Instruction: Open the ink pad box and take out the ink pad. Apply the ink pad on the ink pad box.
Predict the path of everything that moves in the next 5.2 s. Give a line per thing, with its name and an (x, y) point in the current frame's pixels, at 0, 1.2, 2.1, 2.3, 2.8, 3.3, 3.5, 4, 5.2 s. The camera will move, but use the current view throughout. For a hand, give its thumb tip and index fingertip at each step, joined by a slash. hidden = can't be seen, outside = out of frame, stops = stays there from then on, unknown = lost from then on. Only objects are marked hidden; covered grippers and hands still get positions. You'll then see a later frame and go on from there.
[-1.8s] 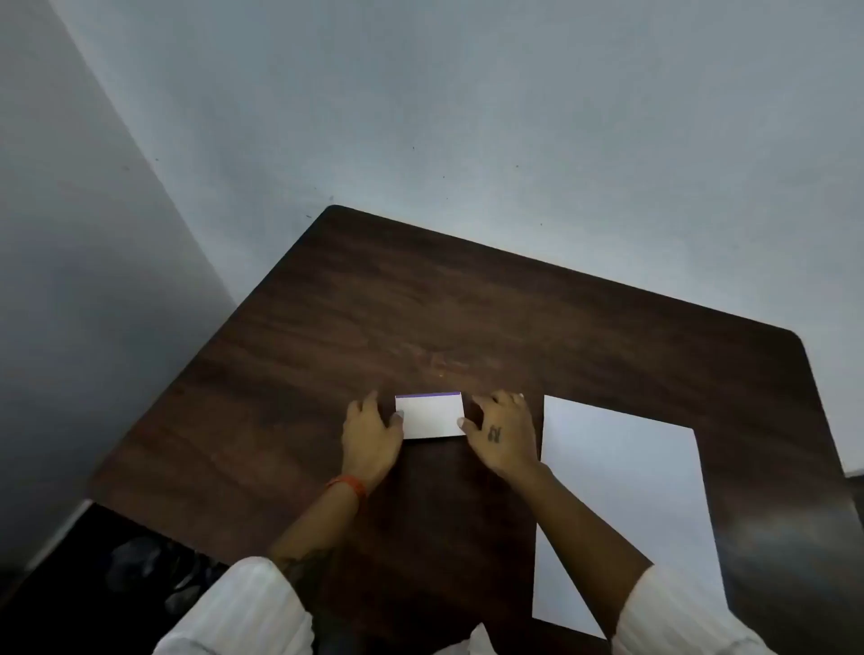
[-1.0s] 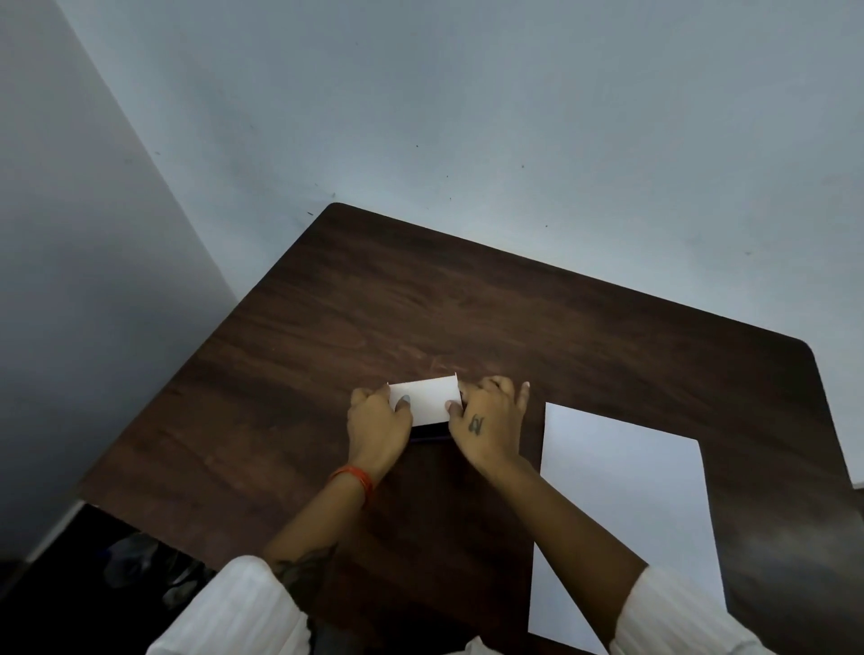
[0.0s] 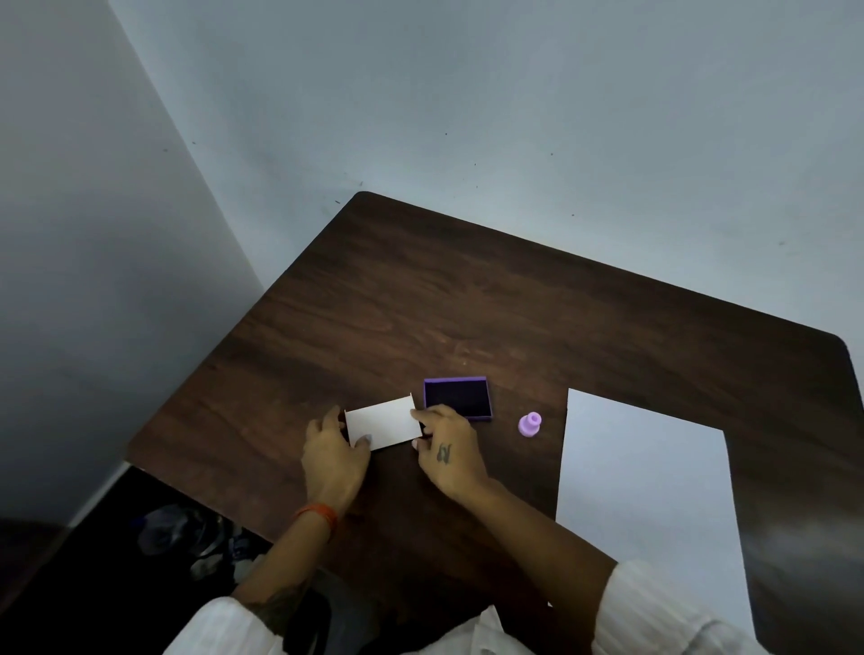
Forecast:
small pink stamp: (532, 421) (535, 423) (533, 423) (535, 425) (550, 428) (562, 426) (564, 423) (545, 416) (444, 399)
round pink stamp cap: (528, 429) hidden (520, 431) (520, 429) (523, 438) (517, 452) stops
left hand: (367, 436)/(337, 406) (525, 432)/(533, 413) (530, 438)/(527, 419) (529, 441)/(524, 417) (532, 451)/(530, 426) (521, 464)/(518, 438) (521, 467)/(512, 427) (467, 430)/(453, 399) (447, 417)/(427, 370)
right hand: (415, 440)/(413, 403) (529, 427)/(533, 425) (527, 418)/(528, 417) (531, 421)/(527, 415) (545, 425)/(543, 416) (564, 432)/(559, 422) (564, 432)/(561, 419) (546, 424)/(546, 410) (448, 394)/(440, 391)

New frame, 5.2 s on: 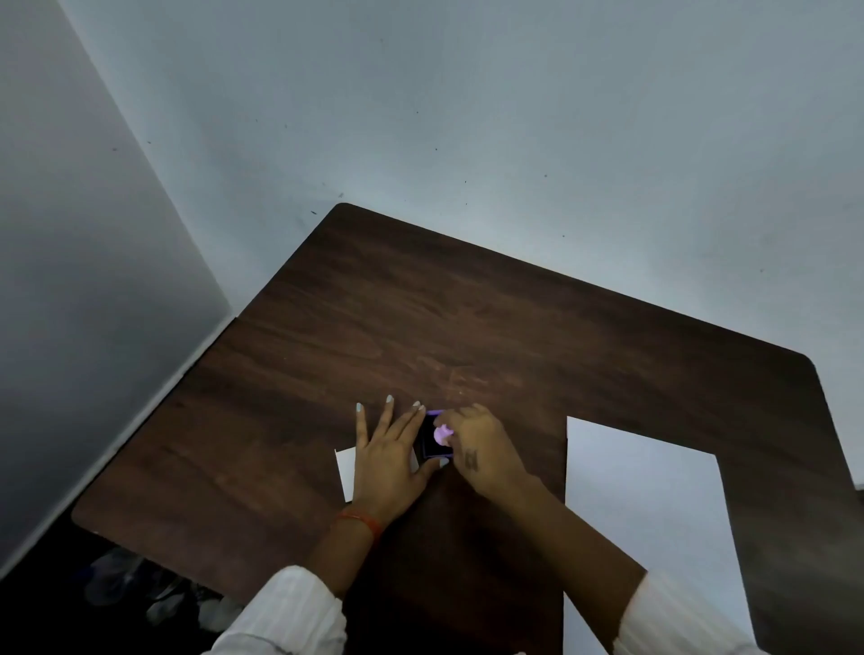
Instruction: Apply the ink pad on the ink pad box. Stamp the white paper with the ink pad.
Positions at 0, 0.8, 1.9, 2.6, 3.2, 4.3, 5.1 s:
small pink stamp: (444, 435) (436, 432) (438, 437) (434, 426) (437, 439) (456, 419) (462, 411)
right hand: (448, 429)/(438, 425) (439, 443)/(430, 417) (440, 432)/(432, 421) (436, 437)/(433, 416) (440, 442)/(434, 420) (463, 415)/(467, 426) (457, 417)/(457, 406)

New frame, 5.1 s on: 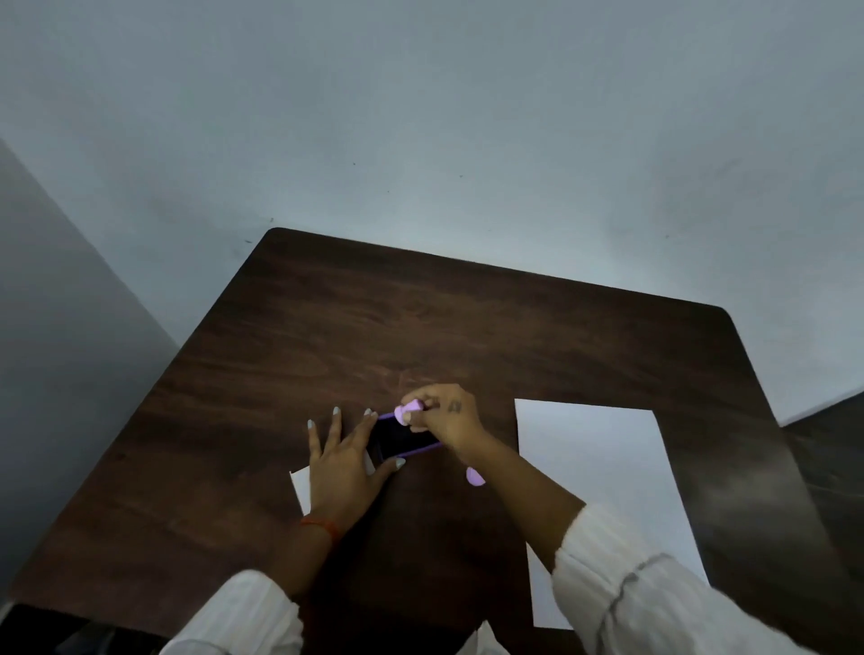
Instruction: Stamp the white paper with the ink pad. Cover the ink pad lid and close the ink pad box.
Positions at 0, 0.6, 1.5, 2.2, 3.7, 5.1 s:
small pink stamp: (409, 411) (601, 441) (539, 401) (528, 405) (523, 409) (525, 468)
left hand: (401, 456)/(374, 411) (529, 445)/(519, 394) (535, 448)/(516, 393) (536, 449)/(513, 389) (537, 449)/(515, 389) (494, 478)/(491, 453)
right hand: (404, 417)/(403, 407) (611, 449)/(592, 439) (534, 399)/(535, 391) (520, 403)/(525, 394) (526, 423)/(528, 409) (525, 471)/(517, 462)

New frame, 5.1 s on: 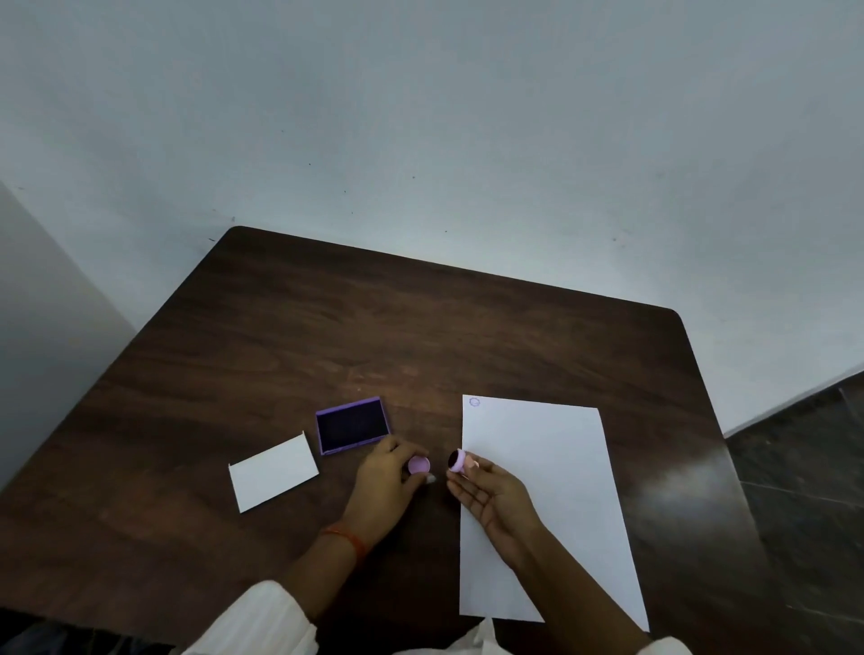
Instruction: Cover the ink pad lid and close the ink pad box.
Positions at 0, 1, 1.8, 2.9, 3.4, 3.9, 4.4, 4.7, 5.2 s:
white rectangular ink pad lid: (273, 471) (273, 471) (273, 471) (273, 471) (272, 469) (281, 479) (343, 413) (353, 424) (352, 429)
small pink stamp: (462, 461) (433, 468) (434, 469) hidden (426, 456) (426, 456) hidden hidden hidden
left hand: (430, 471)/(429, 446) (424, 483)/(425, 460) (420, 483)/(425, 459) (308, 459)/(303, 436) (239, 495)/(222, 465) (242, 490)/(233, 465) (299, 426)/(297, 399) (310, 441)/(312, 416) (315, 443)/(312, 419)
right hand: (460, 464)/(454, 455) (419, 465)/(423, 459) (411, 471)/(413, 461) (360, 451)/(373, 416) (302, 485)/(313, 450) (311, 475)/(312, 463) (375, 413)/(380, 394) (383, 420)/(390, 406) (385, 424)/(388, 411)

